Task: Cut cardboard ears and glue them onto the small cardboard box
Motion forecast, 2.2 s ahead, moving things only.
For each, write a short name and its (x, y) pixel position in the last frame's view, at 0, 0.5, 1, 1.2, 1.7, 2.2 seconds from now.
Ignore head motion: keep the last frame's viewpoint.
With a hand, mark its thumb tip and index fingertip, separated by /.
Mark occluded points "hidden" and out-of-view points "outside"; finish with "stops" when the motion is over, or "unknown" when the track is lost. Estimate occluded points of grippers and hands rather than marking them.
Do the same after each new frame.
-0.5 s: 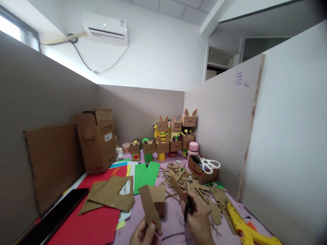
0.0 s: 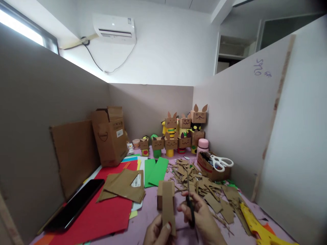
black-handled scissors: (190, 203) (183, 213) (184, 210) (188, 207) stops
right hand: (180, 206)/(184, 195) (172, 226)/(176, 208) (175, 220)/(176, 206) (179, 211)/(179, 200) stops

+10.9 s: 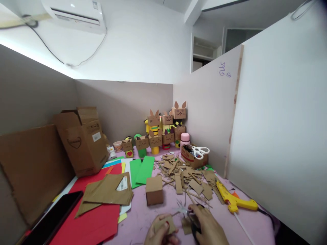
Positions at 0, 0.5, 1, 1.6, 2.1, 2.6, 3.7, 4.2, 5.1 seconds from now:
black-handled scissors: (190, 218) (186, 224) (194, 224) (185, 230) (190, 226) (191, 227) (194, 228) (182, 210) (179, 205)
brown cardboard strip: hidden (173, 232) (181, 234) (177, 237) (179, 235) (181, 234) (181, 235) (167, 214) (161, 212)
small cardboard rectangle: (186, 227) hidden hidden hidden hidden hidden hidden hidden (165, 214)
right hand: (204, 233)/(189, 211) (187, 244)/(182, 221) (190, 218)/(185, 208) (188, 244)/(178, 225) (190, 234)/(185, 219) (190, 235)/(185, 221) (192, 234)/(188, 222) (176, 215)/(175, 200) (169, 207)/(172, 196)

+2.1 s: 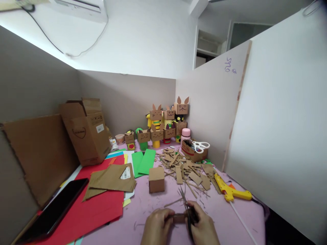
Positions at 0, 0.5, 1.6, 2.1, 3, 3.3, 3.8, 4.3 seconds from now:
black-handled scissors: (188, 210) (189, 212) (192, 212) (181, 196) (178, 192) (182, 188) (177, 196) (180, 192)
brown cardboard strip: (178, 218) (179, 217) (180, 218) (168, 199) (162, 198) (155, 193) (163, 202) (167, 201)
small cardboard rectangle: hidden hidden hidden hidden (166, 200) (169, 199) (163, 221) (163, 221)
left hand: (171, 219)/(178, 217) (172, 218)/(178, 215) (172, 225)/(175, 226) (165, 203)/(162, 204) (161, 199)/(157, 206) (152, 195)/(149, 201) (161, 199)/(160, 195) (163, 199)/(162, 206)
right hand: (188, 217)/(183, 205) (188, 218)/(184, 206) (190, 217)/(186, 207) (176, 200)/(175, 188) (169, 194)/(172, 185) (171, 190)/(173, 184) (166, 199)/(170, 188) (171, 193)/(174, 185)

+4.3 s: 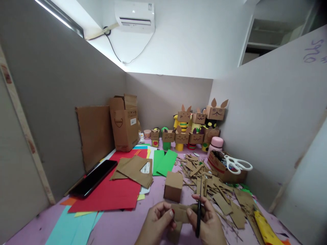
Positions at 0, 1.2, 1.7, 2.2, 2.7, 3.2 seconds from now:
black-handled scissors: (199, 210) hidden hidden hidden (193, 213) (192, 212)
brown cardboard strip: (181, 213) (160, 195) (164, 200) (174, 215) (178, 221) (173, 210)
left hand: (177, 209)/(175, 216) (162, 197)/(163, 197) (167, 202)/(167, 203) (178, 222)/(172, 221) (180, 220)/(184, 234) (178, 213)/(179, 220)

